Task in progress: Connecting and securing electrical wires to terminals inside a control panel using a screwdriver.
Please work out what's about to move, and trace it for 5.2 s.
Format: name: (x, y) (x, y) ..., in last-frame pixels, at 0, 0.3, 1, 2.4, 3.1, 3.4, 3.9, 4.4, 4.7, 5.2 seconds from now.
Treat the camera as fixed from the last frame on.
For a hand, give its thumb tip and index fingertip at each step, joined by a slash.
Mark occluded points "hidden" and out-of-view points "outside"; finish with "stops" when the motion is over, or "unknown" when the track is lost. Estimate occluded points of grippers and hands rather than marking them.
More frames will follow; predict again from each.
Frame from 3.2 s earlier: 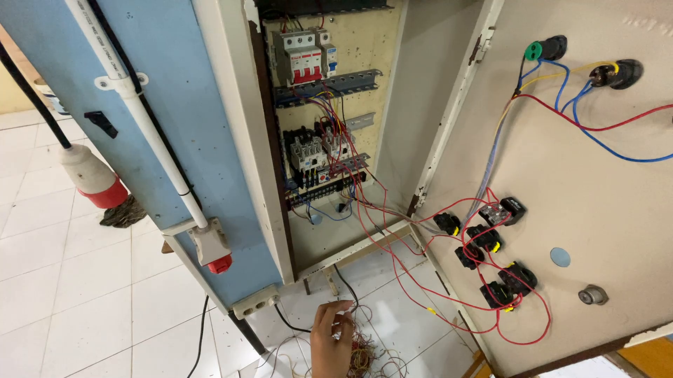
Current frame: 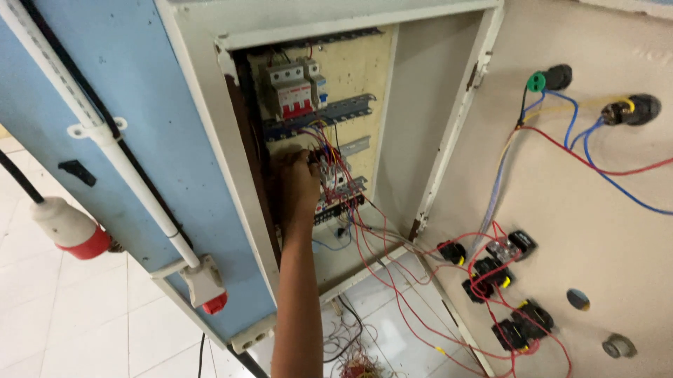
yellow-green screwdriver: hidden (412, 312) (360, 198) (358, 206) (335, 211) (332, 206) (348, 209) (357, 207) (351, 209) (357, 204)
short red wire: (321, 181) (321, 173) (324, 173) (329, 174) stops
left hand: (312, 165)/(309, 153) (316, 168)/(314, 153) (326, 166)/(323, 168) stops

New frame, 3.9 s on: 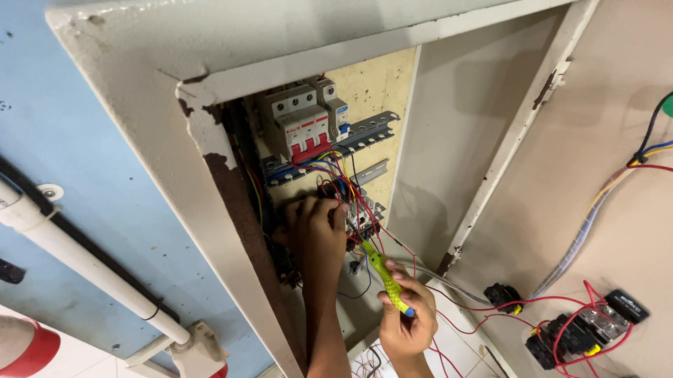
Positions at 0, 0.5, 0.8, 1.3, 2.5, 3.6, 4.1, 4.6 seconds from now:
yellow-green screwdriver: (385, 275) (395, 269) (388, 272) (395, 265) (382, 244) (384, 260) (379, 254) (380, 261)
left hand: (346, 206)/(339, 208) (346, 206)/(339, 207) (345, 206)/(338, 207) (346, 207)/(340, 208) (336, 202)/(327, 202) (399, 288)/(383, 253) unknown
right hand: (386, 294)/(403, 295) (400, 290)/(418, 287) (395, 297)/(408, 291) (408, 295)/(413, 279) (390, 268)/(402, 271) (401, 279)/(398, 264) (383, 281)/(394, 272) (383, 289)/(391, 282)

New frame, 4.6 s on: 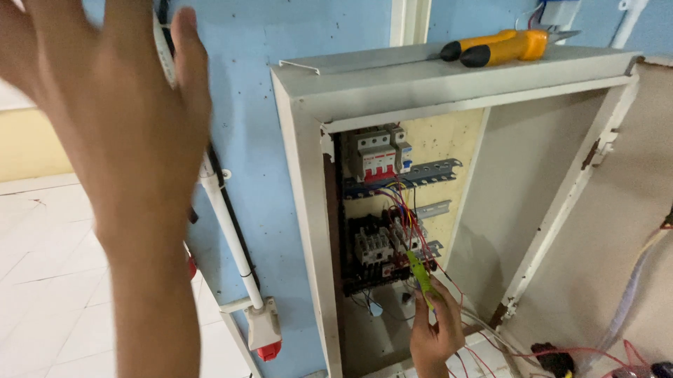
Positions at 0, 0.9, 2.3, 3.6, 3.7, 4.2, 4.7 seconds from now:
yellow-green screwdriver: (420, 273) (422, 283) (427, 275) (425, 265) (433, 266) (432, 264) (427, 261)
short red wire: hidden hidden (407, 239) (399, 228) stops
right hand: (419, 297)/(426, 291) (417, 298)/(421, 294) (427, 291)/(435, 283) (435, 289)/(441, 281) (439, 288)/(457, 273) (436, 287)/(454, 275) (432, 278)/(439, 279)

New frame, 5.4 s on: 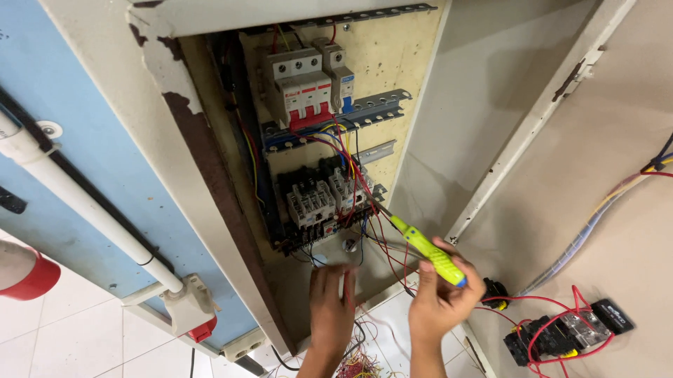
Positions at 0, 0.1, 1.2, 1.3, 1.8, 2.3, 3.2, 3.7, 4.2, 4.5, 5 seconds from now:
yellow-green screwdriver: (423, 246) (430, 250) (394, 240) (392, 238) (396, 235) (395, 236) (379, 237) (383, 235) (389, 229) (385, 230) (394, 227)
red jumper wire: (351, 191) (351, 191) (354, 188) (349, 186) (346, 183) (345, 183) (349, 188) (354, 179) (355, 167) (353, 167) (348, 183)
left hand: (351, 275)/(352, 271) (355, 293)/(354, 291) (355, 216)/(352, 211) (342, 212)/(345, 210) (335, 211)/(340, 206) (336, 210)/(343, 206) (346, 215)/(347, 215) (365, 189)/(356, 196) (346, 162)/(351, 166) (345, 157)/(345, 170) (350, 200)/(351, 206)
right hand: (425, 263)/(456, 262) (431, 267)/(462, 265) (396, 259)/(412, 253) (393, 256)/(408, 250) (398, 251)/(415, 246) (398, 253)/(413, 249) (384, 263)/(402, 256) (399, 256)/(389, 263) (403, 255)/(412, 250) (392, 250)/(402, 251) (402, 251)/(426, 244)

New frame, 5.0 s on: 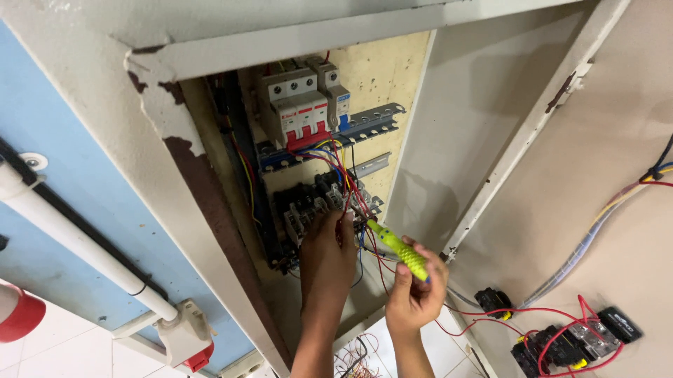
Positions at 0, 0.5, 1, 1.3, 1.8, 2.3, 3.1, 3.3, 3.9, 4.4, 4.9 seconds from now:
yellow-green screwdriver: (395, 246) (399, 248) (401, 246) (400, 245) (397, 248) (398, 247) (403, 254) (403, 250) (398, 249) (380, 254) (404, 250)
red jumper wire: (346, 202) (350, 189) (344, 189) (348, 197) (350, 192) (348, 196) (351, 189) (354, 188) (348, 202) stops
left hand: (349, 220)/(350, 225) (343, 190)/(343, 189) (343, 191)/(347, 194) (339, 182)/(344, 185) (341, 181)/(346, 185) (340, 182)/(345, 186) (344, 191)/(341, 180) (354, 184)/(350, 188) (344, 179)/(348, 183) (345, 179)/(341, 196) (341, 180)/(346, 191)
right hand: (404, 270)/(430, 262) (405, 269)/(434, 257) (404, 260)/(436, 254) (405, 259)/(434, 254) (402, 265)/(428, 262) (402, 264)/(427, 262) (405, 273)/(425, 276) (406, 269)/(426, 271) (402, 267)/(422, 269) (383, 274)/(398, 286) (407, 265)/(421, 264)

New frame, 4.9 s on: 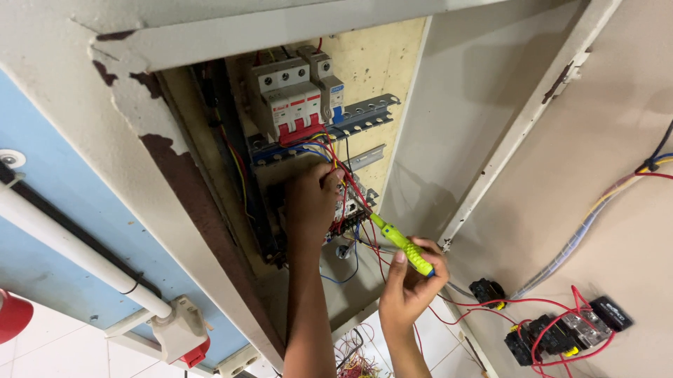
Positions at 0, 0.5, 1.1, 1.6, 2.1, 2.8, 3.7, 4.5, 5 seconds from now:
yellow-green screwdriver: (400, 242) (393, 234) (382, 237) (398, 231) (424, 247) (399, 231) (408, 233) (398, 238) (385, 247)
left hand: (336, 171)/(341, 182) (330, 172)/(337, 181) (334, 170)/(332, 184) (324, 165)/(329, 169) (342, 199)/(331, 175) (346, 169)/(342, 168) (352, 164)/(345, 170) stops
right hand: (403, 256)/(417, 255) (395, 255)/(394, 256) (406, 250)/(419, 232) (394, 248)/(408, 240) (426, 259)/(464, 264) (399, 247)/(424, 250) (414, 247)/(440, 250) (405, 258)/(407, 275) (385, 267)/(402, 253)

